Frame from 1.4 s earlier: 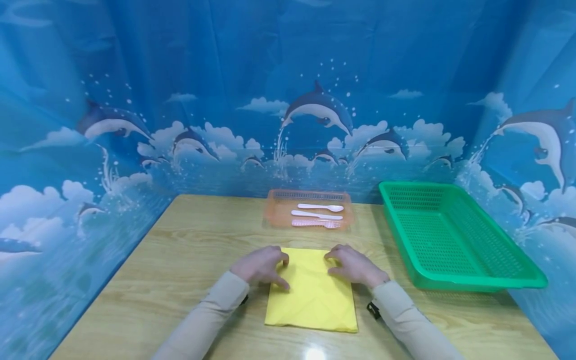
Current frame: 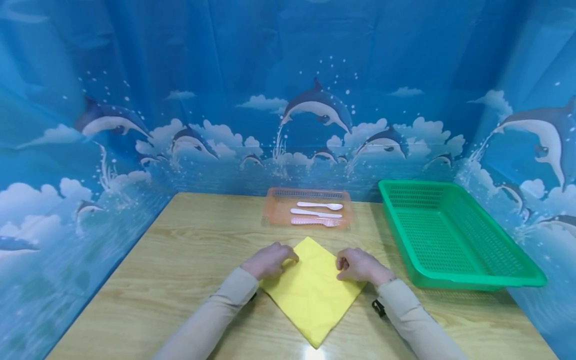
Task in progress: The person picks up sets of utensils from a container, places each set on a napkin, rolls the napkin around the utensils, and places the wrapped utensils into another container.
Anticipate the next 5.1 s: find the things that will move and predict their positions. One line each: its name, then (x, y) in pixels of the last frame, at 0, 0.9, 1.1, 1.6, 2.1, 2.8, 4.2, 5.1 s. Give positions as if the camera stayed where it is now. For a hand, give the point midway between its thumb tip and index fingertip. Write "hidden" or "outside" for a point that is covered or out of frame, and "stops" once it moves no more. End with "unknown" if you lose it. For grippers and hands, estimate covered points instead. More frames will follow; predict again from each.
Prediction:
white plastic fork: (315, 222) (315, 222) (315, 222) (315, 222) (315, 222) (315, 220) (317, 221) (317, 203)
left hand: (288, 266) (288, 250) (281, 233) (280, 214) (277, 216) stops
right hand: (339, 276) (338, 267) (331, 255) (323, 222) (319, 216) (322, 227) (321, 226) (328, 206)

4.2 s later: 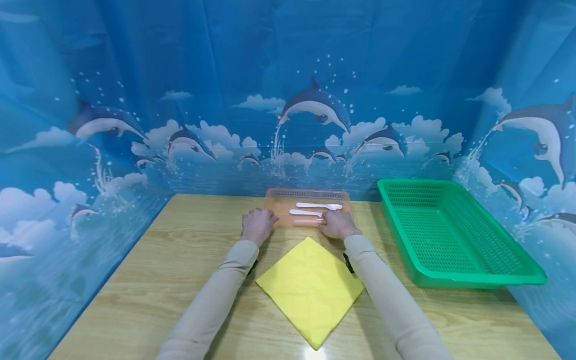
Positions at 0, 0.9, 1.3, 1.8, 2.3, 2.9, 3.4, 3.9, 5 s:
white plastic fork: (317, 221) (316, 204) (317, 204) (317, 210) (323, 221) (314, 246) (311, 256) stops
left hand: (275, 220) (275, 220) (275, 214) (277, 219) (282, 227) (293, 261) (289, 278) stops
right hand: (320, 226) (327, 206) (329, 207) (329, 206) (328, 200) (311, 220) (306, 234) stops

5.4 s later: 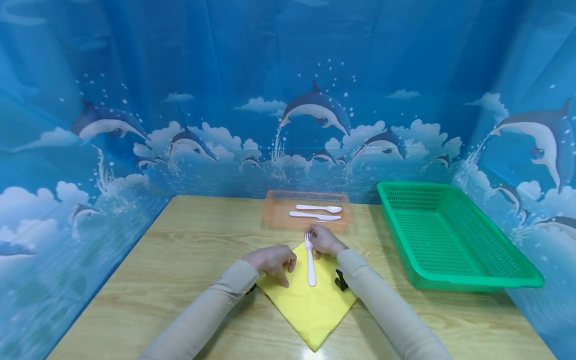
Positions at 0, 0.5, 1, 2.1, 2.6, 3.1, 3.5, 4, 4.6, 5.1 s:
white plastic knife: (315, 215) (315, 215) (315, 215) (315, 215) (311, 215) (312, 216) (312, 216) (313, 215) (313, 200) (314, 195)
left hand: (287, 280) (289, 278) (291, 252) (283, 215) (281, 218) stops
right hand: (306, 236) (311, 235) (312, 228) (316, 217) (314, 219) (316, 217) (318, 222) (319, 221) (320, 203) (326, 188)

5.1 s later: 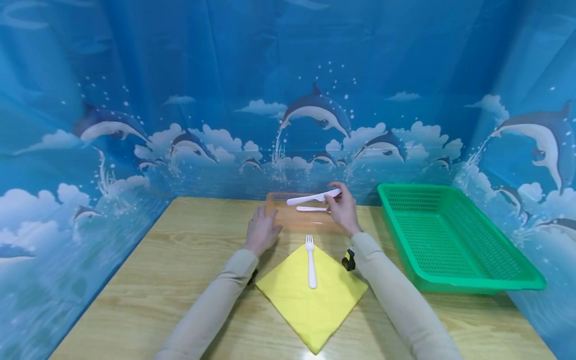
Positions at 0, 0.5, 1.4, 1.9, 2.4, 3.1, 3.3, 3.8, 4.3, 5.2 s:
white plastic knife: (314, 197) (315, 202) (305, 238) (302, 252) (301, 259) stops
left hand: (279, 218) (284, 228) (286, 277) (283, 283) (282, 283) (282, 283) (282, 282) (282, 282) (285, 280) (285, 225)
right hand: (327, 189) (331, 184) (307, 213) (300, 233) (299, 240) (299, 244) (299, 244) (297, 247) (297, 242) (314, 212)

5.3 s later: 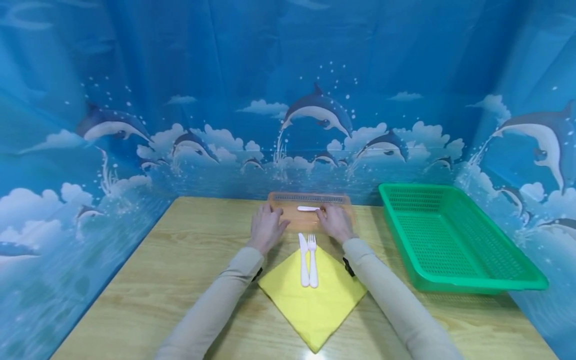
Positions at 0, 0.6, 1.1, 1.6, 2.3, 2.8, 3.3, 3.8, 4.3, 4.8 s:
white plastic spoon: (319, 209) (319, 209) (319, 209) (321, 209) (321, 210) (322, 212) (321, 205) (328, 208) (328, 223) (330, 231)
right hand: (317, 210) (319, 215) (320, 219) (319, 215) (321, 218) (323, 219) (324, 203) (339, 199) (336, 204) (333, 211)

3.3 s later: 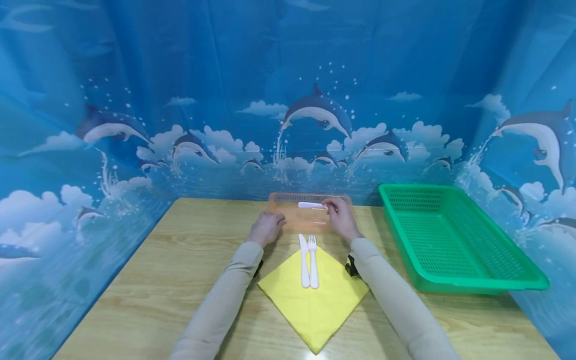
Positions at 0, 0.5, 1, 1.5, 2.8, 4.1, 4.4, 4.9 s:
white plastic spoon: (321, 206) (328, 209) (328, 223) (331, 231) (324, 258) stops
left hand: (285, 222) (283, 218) (286, 221) (290, 226) (290, 284) stops
right hand: (325, 204) (339, 199) (336, 204) (333, 211) (319, 241) (322, 244) stops

